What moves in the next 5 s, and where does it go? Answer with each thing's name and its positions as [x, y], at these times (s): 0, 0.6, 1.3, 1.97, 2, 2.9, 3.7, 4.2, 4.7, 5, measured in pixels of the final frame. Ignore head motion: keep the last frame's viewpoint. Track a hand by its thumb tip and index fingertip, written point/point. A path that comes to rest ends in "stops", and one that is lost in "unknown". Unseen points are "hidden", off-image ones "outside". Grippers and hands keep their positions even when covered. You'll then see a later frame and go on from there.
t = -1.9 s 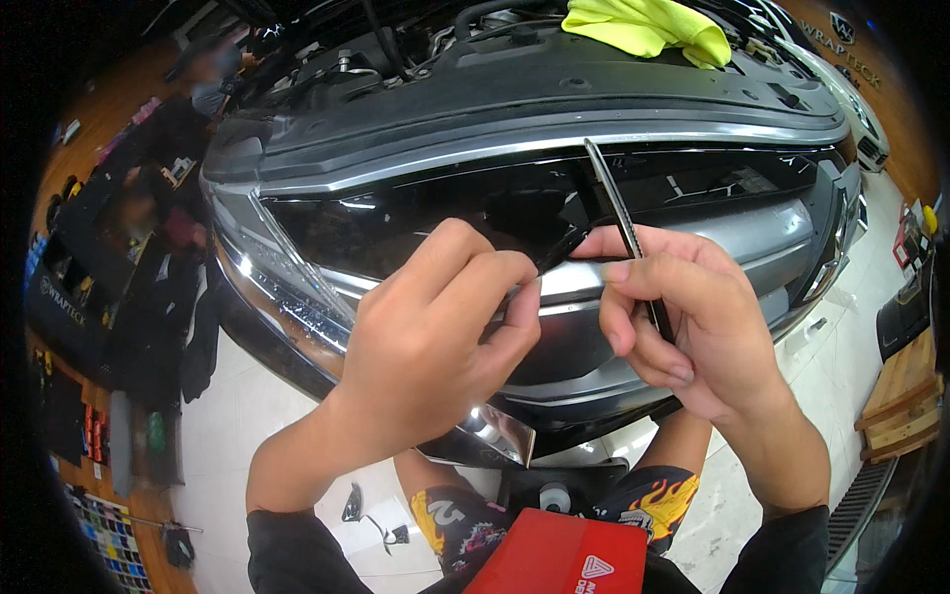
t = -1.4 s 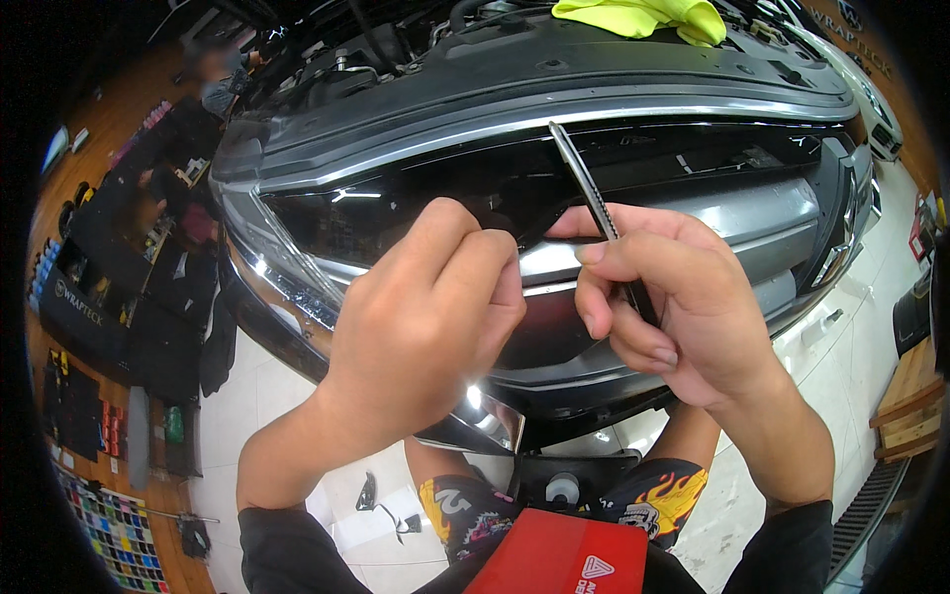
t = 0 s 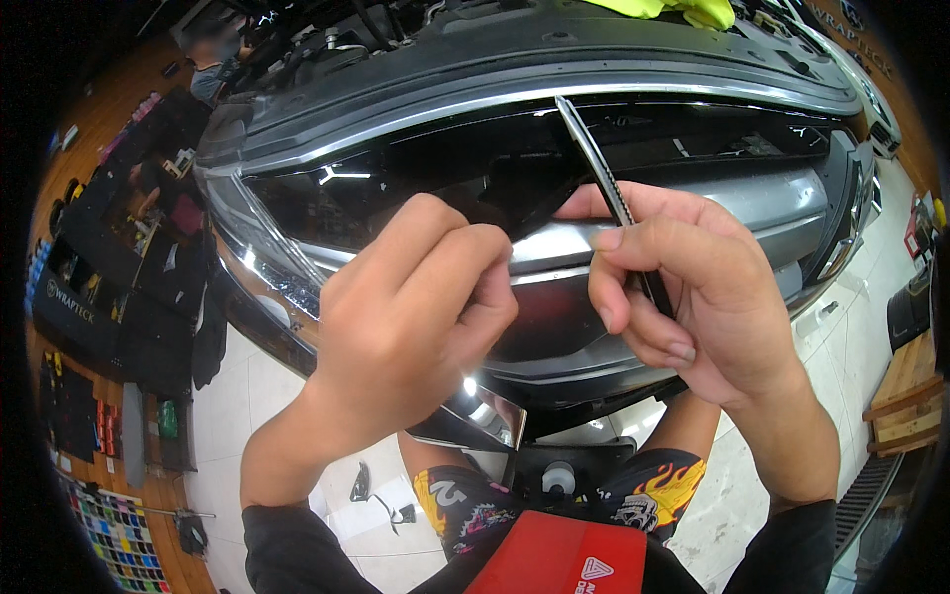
slim metal utility knife: hidden [628, 198] [623, 203] [622, 198] [621, 198] [630, 206] [651, 222] [715, 238] [623, 262] [644, 259]
glossy black vinyl film: [530, 205] [557, 192] [546, 196] [540, 202] [540, 203] [517, 232] hidden hidden [577, 237] [577, 239]
left hand: [480, 263]/[496, 252] [516, 251]/[524, 217] [504, 252]/[516, 237] [498, 247]/[506, 238] [497, 247]/[507, 238] [491, 199]/[543, 212] [563, 229]/[584, 197] [548, 195]/[555, 186] [556, 196]/[573, 184] [559, 194]/[578, 189]

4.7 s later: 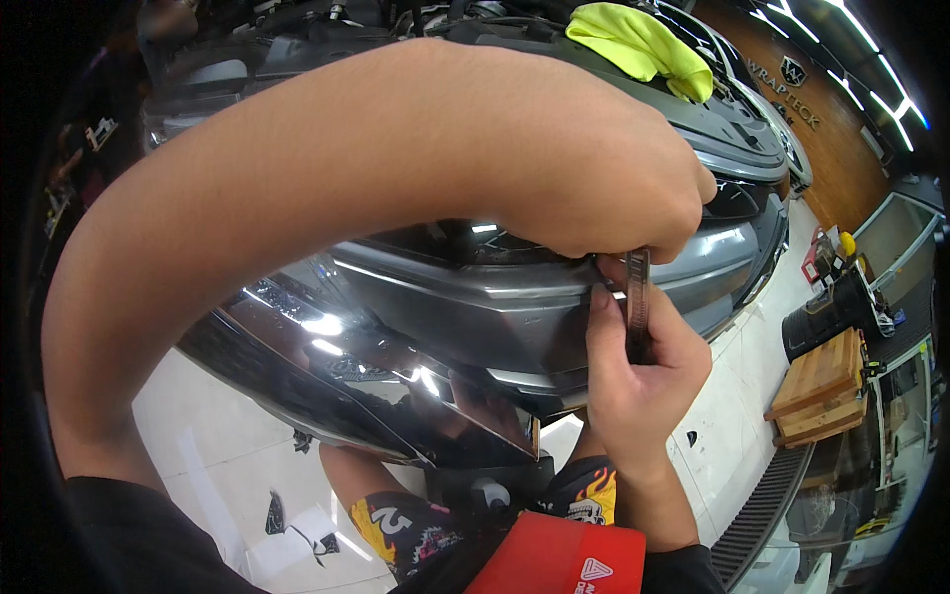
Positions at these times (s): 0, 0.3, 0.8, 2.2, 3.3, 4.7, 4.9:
slim metal utility knife: [637, 290] [656, 288] [697, 270] [676, 302] [673, 270] [697, 267] [691, 258]
glossy black vinyl film: [597, 266] [596, 268] [609, 230] [587, 262] [591, 250] [599, 237] [598, 237]
left hand: [595, 229]/[609, 222] [597, 228]/[609, 226] [621, 194]/[642, 206] [603, 221]/[591, 209] [593, 220]/[608, 224] [605, 200]/[653, 205] [582, 217]/[637, 232]
right hand: [601, 303]/[610, 267] [611, 299]/[610, 273] [647, 300]/[627, 236] [613, 302]/[609, 281] [596, 265]/[603, 264] [656, 279]/[625, 233] [653, 276]/[617, 246]

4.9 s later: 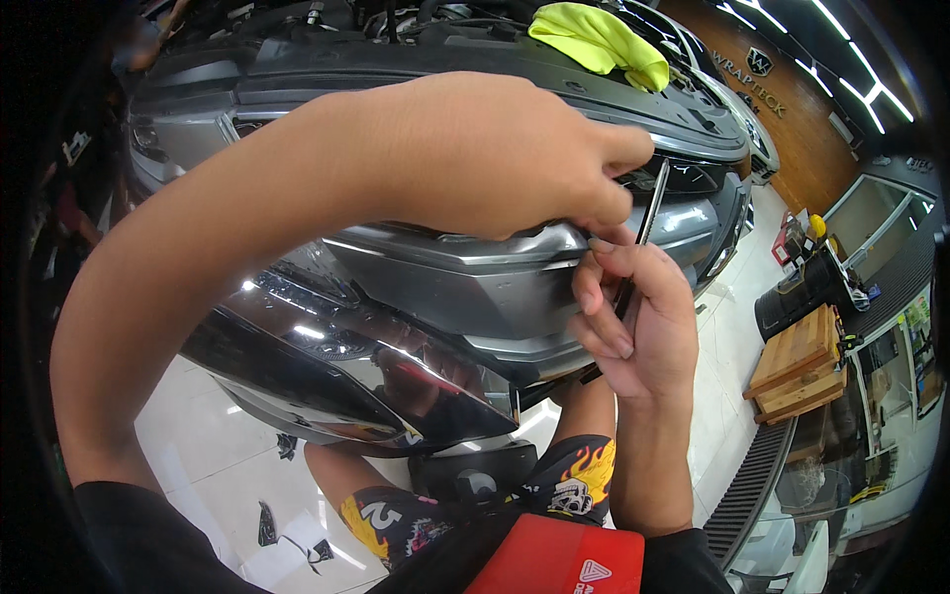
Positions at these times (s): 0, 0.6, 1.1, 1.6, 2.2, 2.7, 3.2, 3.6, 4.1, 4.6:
slim metal utility knife: [649, 226] [644, 212] [624, 210] [627, 211] [623, 207] stops
left hand: [546, 194]/[597, 205] [548, 238]/[562, 209] [527, 254]/[522, 238] [517, 247]/[533, 236] [521, 251]/[526, 236] [510, 250]/[520, 239] [520, 246]/[523, 234] [513, 248]/[521, 240] [510, 247]/[517, 243] [527, 252]/[528, 235]
right hand: [614, 244]/[580, 219] [620, 239]/[581, 224] [608, 238]/[565, 233] [618, 240]/[573, 234] [616, 234]/[554, 230] stops

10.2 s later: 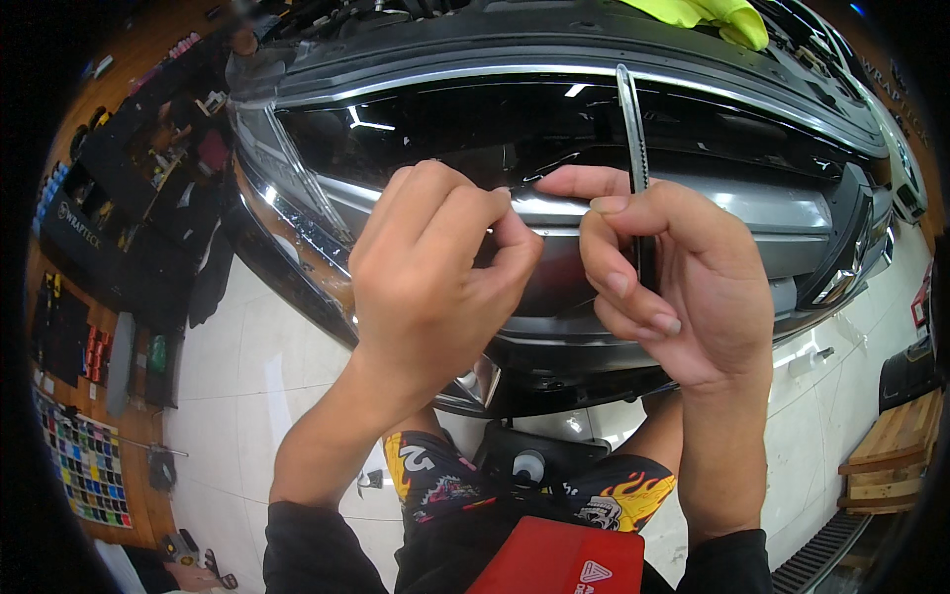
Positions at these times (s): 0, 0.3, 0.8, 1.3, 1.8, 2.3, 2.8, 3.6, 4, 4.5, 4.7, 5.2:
left hand: [493, 211]/[498, 201] [506, 216]/[502, 194] [499, 206]/[505, 193] [505, 204]/[505, 187] [515, 201]/[515, 181] [502, 195]/[511, 187] [491, 199]/[499, 188] [523, 212]/[503, 180] [515, 200]/[510, 188] [499, 195]/[508, 189] [495, 195]/[504, 190] [480, 201]/[492, 195]
right hand: [627, 192]/[553, 190] [633, 192]/[558, 188] [632, 194]/[558, 186] [635, 195]/[558, 185] [637, 196]/[560, 186] [633, 197]/[558, 190] [635, 198]/[560, 185] [642, 200]/[565, 183] [645, 200]/[564, 183] [642, 207]/[565, 187] [643, 209]/[561, 188] [634, 214]/[558, 191]

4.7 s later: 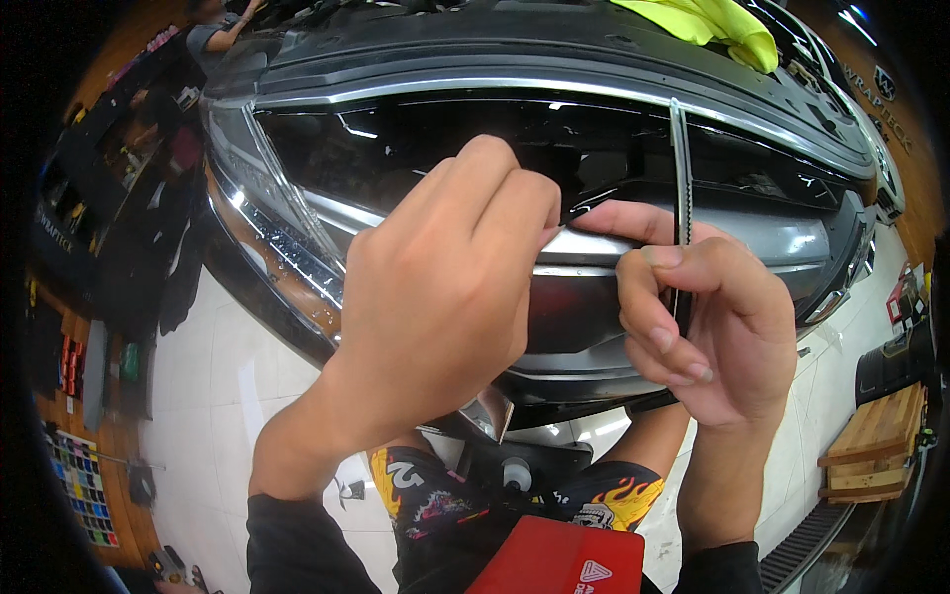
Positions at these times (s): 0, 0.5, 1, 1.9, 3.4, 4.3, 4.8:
slim metal utility knife: [684, 209] [677, 212] [661, 210] [706, 229] [695, 243] [679, 228] [667, 212]
glossy black vinyl film: [577, 200] [570, 197] [577, 205] [619, 198] [595, 203] [596, 208] [580, 202]
left hand: [519, 224]/[533, 221] [502, 229]/[519, 226] [476, 199]/[553, 184] [390, 130]/[466, 127] [390, 149]/[454, 133] [394, 148]/[462, 126] [508, 235]/[530, 178]
right hand: [678, 250]/[588, 218] [670, 255]/[585, 221] [600, 242]/[566, 233] [629, 231]/[626, 236] [585, 248]/[589, 245] [579, 251]/[600, 234] [583, 227]/[585, 242]

